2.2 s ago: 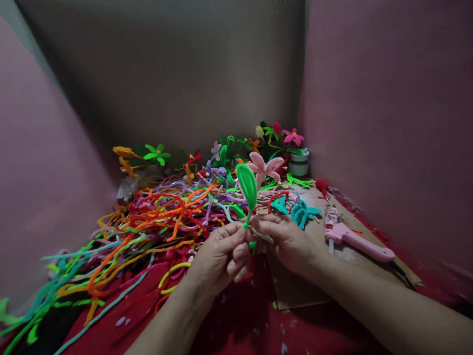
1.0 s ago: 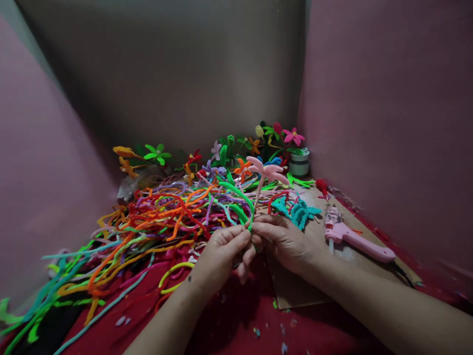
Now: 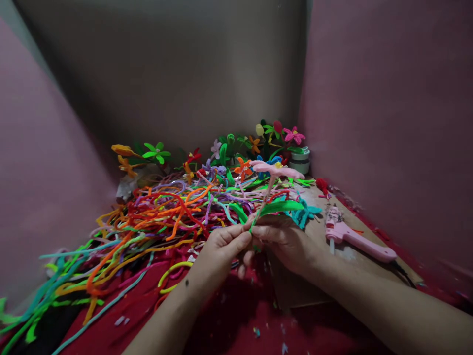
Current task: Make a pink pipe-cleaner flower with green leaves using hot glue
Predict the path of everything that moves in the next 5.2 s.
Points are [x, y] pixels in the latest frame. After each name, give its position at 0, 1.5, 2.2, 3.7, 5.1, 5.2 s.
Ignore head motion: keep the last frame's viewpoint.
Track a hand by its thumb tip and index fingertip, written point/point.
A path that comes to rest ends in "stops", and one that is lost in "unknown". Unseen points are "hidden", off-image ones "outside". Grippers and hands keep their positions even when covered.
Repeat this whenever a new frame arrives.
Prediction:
right hand: [253, 230]/[250, 230] [255, 225]/[247, 226] [250, 229]/[239, 222] [252, 228]/[239, 224] [251, 233]/[246, 224] [252, 233]/[247, 224]

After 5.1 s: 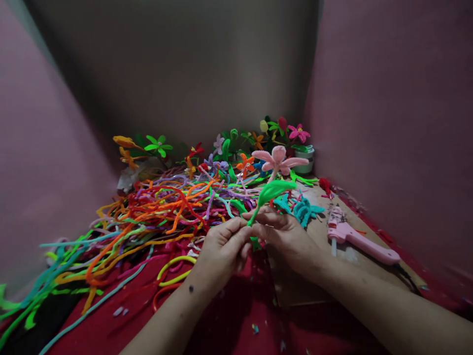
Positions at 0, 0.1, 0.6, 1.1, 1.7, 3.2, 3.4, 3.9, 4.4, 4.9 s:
pink pipe-cleaner flower with green leaves: [265, 194] [264, 194] [263, 196] [269, 202] [260, 195] [268, 196] [269, 199] [263, 194] [250, 199] [245, 206]
left hand: [254, 228]/[252, 245] [253, 227]/[254, 241] [250, 228]/[253, 239] [254, 236]/[256, 239] [253, 230]/[257, 243] [256, 231]/[261, 241] [257, 234]/[259, 238] [254, 230]/[257, 240] [255, 231]/[251, 229] [253, 230]/[248, 237]
right hand: [254, 229]/[248, 220] [255, 229]/[250, 220] [254, 228]/[244, 221] [255, 221]/[249, 224] [254, 227]/[242, 226] [257, 228]/[248, 221] [257, 224]/[247, 220] [257, 226]/[244, 220] [255, 235]/[254, 247] [248, 243]/[245, 252]

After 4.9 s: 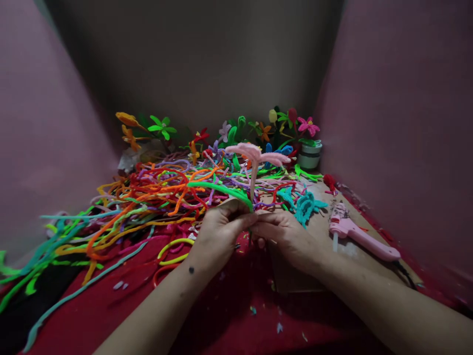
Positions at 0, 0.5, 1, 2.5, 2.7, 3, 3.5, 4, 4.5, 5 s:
pink pipe-cleaner flower with green leaves: [251, 191] [248, 196] [249, 198] [247, 199] [246, 201] [247, 201] [249, 199] stops
right hand: [252, 228]/[248, 237] [251, 229]/[252, 250] [254, 235]/[243, 246] [249, 238]/[241, 252] [256, 230]/[239, 255] [254, 237]/[238, 251] [251, 240]/[242, 253] [252, 238]/[245, 251] [259, 234]/[252, 251] [255, 240]/[248, 252]

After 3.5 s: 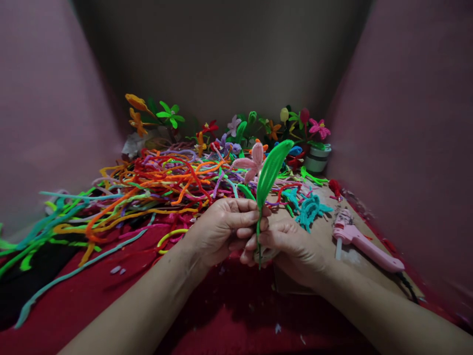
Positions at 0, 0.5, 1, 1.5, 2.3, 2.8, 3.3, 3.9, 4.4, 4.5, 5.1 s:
pink pipe-cleaner flower with green leaves: [259, 194] [259, 194] [259, 196] [261, 195] [257, 194] [254, 192] [251, 195] [250, 198] [254, 200] [256, 196] [247, 201]
left hand: [263, 216]/[267, 221] [263, 213]/[263, 213] [266, 219]/[264, 212] [263, 221]/[264, 216] [265, 230]/[258, 228] [262, 226]/[252, 230] [259, 225]/[254, 232] [259, 223]/[257, 229] [259, 224]/[260, 218] [260, 223]/[259, 214] [260, 223]/[254, 232]
right hand: [258, 236]/[249, 249] [260, 235]/[251, 247] [267, 231]/[259, 248] [262, 237]/[253, 249] [252, 234]/[242, 244] [248, 239]/[240, 248] [251, 238]/[242, 250] [253, 241]/[240, 249] [250, 245]/[241, 251] [251, 241]/[243, 251] [257, 231]/[241, 253]

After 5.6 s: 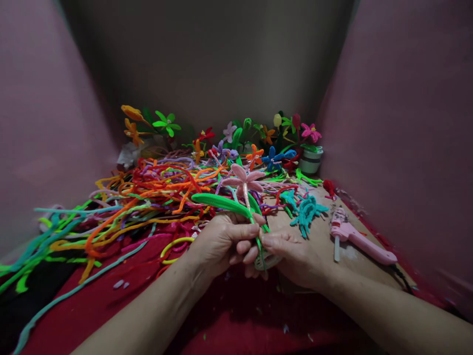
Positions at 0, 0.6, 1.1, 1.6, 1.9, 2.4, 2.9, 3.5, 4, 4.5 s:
pink pipe-cleaner flower with green leaves: [248, 208] [247, 207] [247, 205] [257, 204] [252, 206] [253, 210] [261, 210] [244, 215] stops
red and yellow handled scissors: [175, 251] [175, 251] [175, 251] [175, 251] [175, 251] [175, 251] [175, 251] [175, 251] [196, 264] [194, 241]
left hand: [261, 226]/[263, 225] [261, 228]/[266, 228] [261, 221]/[254, 232] [262, 223]/[268, 232] [264, 226]/[257, 237] [257, 222]/[265, 226] [269, 226]/[269, 236] [207, 240]/[208, 240] [170, 270]/[177, 274] [210, 252]/[207, 249]
right hand: [262, 238]/[247, 263] [259, 251]/[246, 266] [262, 232]/[247, 257] [257, 257]/[245, 267] [253, 249]/[245, 265] [255, 258]/[250, 275] [271, 262]/[271, 273] [267, 248]/[268, 262] [268, 251]/[267, 262] [263, 258]/[260, 260]

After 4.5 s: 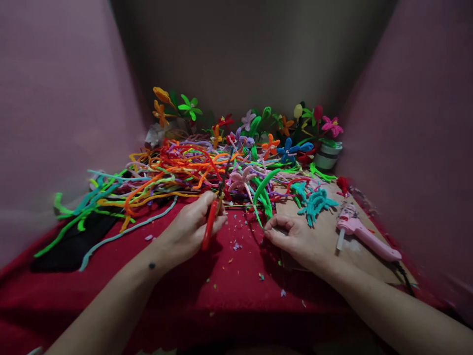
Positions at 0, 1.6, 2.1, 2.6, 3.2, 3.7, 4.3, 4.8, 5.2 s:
pink pipe-cleaner flower with green leaves: [254, 198] [253, 200] [254, 200] [258, 204] [258, 206] stops
red and yellow handled scissors: [217, 203] [170, 120] [248, 226] [209, 169] [177, 121] [222, 273] [246, 295] [252, 290] [255, 287]
tangled red and magenta pipe cleaners: hidden [260, 223] [258, 234] hidden hidden hidden hidden hidden hidden
left hand: [226, 220]/[222, 218] [175, 136]/[173, 141] [251, 235]/[245, 229] unknown

